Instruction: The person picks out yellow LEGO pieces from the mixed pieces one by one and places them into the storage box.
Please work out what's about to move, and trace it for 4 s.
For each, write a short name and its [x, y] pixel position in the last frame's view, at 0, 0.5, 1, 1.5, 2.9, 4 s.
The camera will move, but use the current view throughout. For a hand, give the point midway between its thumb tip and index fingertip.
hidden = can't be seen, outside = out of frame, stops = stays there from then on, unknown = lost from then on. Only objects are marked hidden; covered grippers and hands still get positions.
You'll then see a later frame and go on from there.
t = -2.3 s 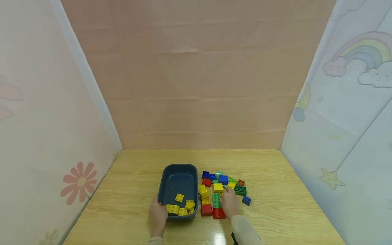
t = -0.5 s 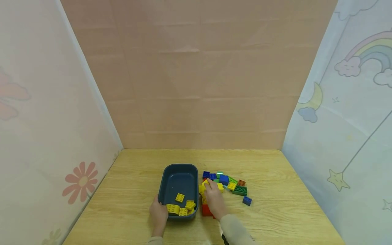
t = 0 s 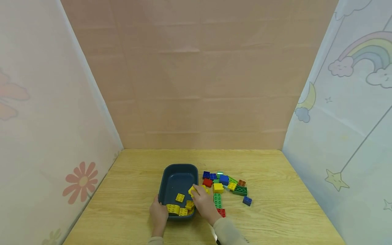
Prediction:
yellow square LEGO brick: [192, 191] [187, 202] [187, 204] stops
small yellow square LEGO brick: [232, 186] [232, 186] [232, 186] [232, 186] [231, 186] [203, 179]
right hand: [194, 197] [189, 209] [189, 210] [211, 190] [233, 190] [206, 184]

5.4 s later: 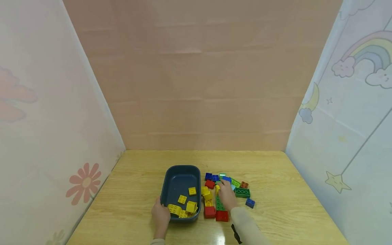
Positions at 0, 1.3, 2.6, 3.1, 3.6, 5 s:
yellow square LEGO brick: [217, 189] [219, 191] [182, 199] stops
yellow square LEGO brick: [208, 195] [208, 195] [208, 195] [208, 195] hidden [205, 185]
right hand: [221, 189] [222, 192] [186, 204] [188, 213] [199, 193] [208, 189]

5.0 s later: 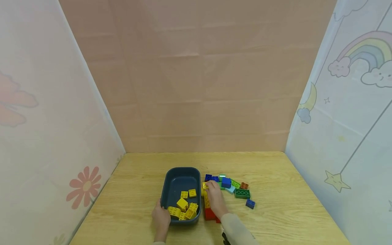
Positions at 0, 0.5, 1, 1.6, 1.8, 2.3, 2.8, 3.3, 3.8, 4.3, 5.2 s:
yellow square LEGO brick: [205, 186] [186, 196] [188, 204] [188, 205] [189, 205] [189, 205] [189, 205] [189, 205] [189, 205] [189, 205] hidden
long yellow LEGO brick: [207, 202] [207, 202] [207, 202] [207, 202] [207, 202] [206, 200] [206, 198] [206, 198] [209, 191] [192, 188] [187, 196]
right hand: [208, 190] [190, 200] [189, 210] [192, 209] [194, 202] [206, 192] [208, 201] [208, 203] [211, 197] [194, 192] [192, 200]

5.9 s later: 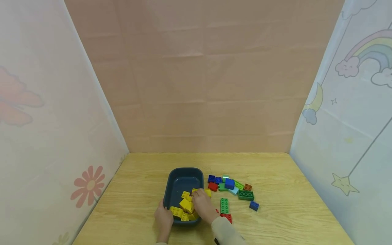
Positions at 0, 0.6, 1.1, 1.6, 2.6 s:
yellow square LEGO brick: [208, 193] [208, 193] [206, 195] [207, 196] [190, 197]
right hand: [195, 198] [209, 193] [208, 198] [209, 204] [193, 203]

